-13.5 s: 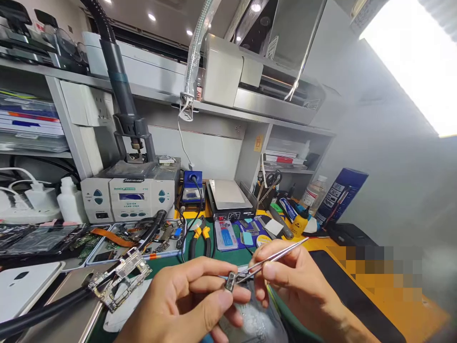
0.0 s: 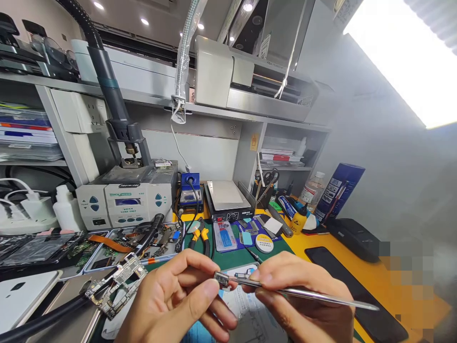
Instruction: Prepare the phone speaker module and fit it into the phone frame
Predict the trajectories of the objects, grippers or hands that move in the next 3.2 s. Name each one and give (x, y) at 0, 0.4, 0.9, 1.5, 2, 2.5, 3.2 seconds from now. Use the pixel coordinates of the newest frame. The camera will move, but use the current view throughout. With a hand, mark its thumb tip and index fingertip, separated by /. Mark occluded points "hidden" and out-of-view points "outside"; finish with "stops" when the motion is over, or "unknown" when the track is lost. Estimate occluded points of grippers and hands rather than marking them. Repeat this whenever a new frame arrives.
metal tweezers: (303, 293) (298, 284) (287, 276) (278, 271) (278, 272) (281, 277) (284, 277)
left hand: (228, 278)/(221, 281) (228, 280)/(223, 284) (224, 279)/(224, 282) (225, 281)/(229, 287) (222, 282)/(228, 286) (226, 280)/(228, 288) (223, 278)/(225, 284)
right hand: (263, 292)/(263, 289) (259, 288)/(264, 282) (259, 288)/(263, 284) (259, 286)/(263, 277) (261, 290)/(263, 283) stops

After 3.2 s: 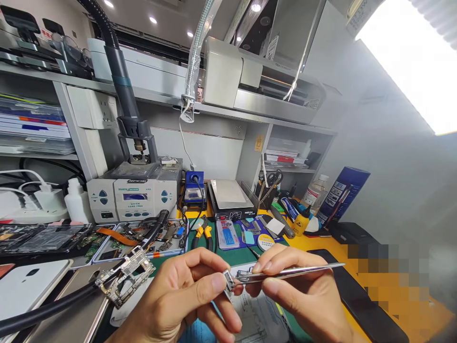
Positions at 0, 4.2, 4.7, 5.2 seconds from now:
metal tweezers: (289, 273) (307, 281) (307, 288) (310, 278)
right hand: (265, 286)/(268, 278) (266, 281)/(268, 278) (265, 285)/(265, 283) (268, 273)/(271, 273)

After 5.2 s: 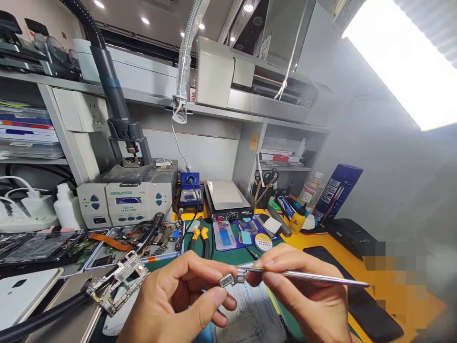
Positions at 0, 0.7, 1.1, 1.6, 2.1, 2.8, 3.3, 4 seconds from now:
metal tweezers: (303, 276) (297, 254) (297, 253) (279, 257) hidden hidden hidden hidden
small rectangular speaker module: (226, 281) (209, 283) (200, 295) (194, 298) stops
left hand: (239, 284)/(221, 288) (209, 284)/(206, 286) (197, 297)/(195, 296) (193, 311)/(188, 313) unknown
right hand: (263, 273)/(264, 274) (261, 253)/(260, 254) (263, 253)/(258, 251) (247, 264)/(242, 262) unknown

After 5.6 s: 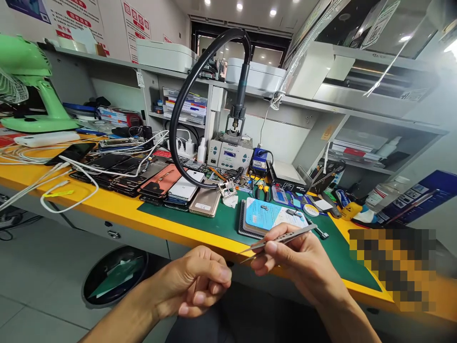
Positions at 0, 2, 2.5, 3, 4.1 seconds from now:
metal tweezers: (278, 241) hidden (399, 276) (395, 198) (366, 182)
small black flex cable assembly: (293, 213) (293, 213) (293, 213) (293, 213) (288, 203)
left hand: (230, 276)/(220, 286) (101, 253)/(100, 255) unknown

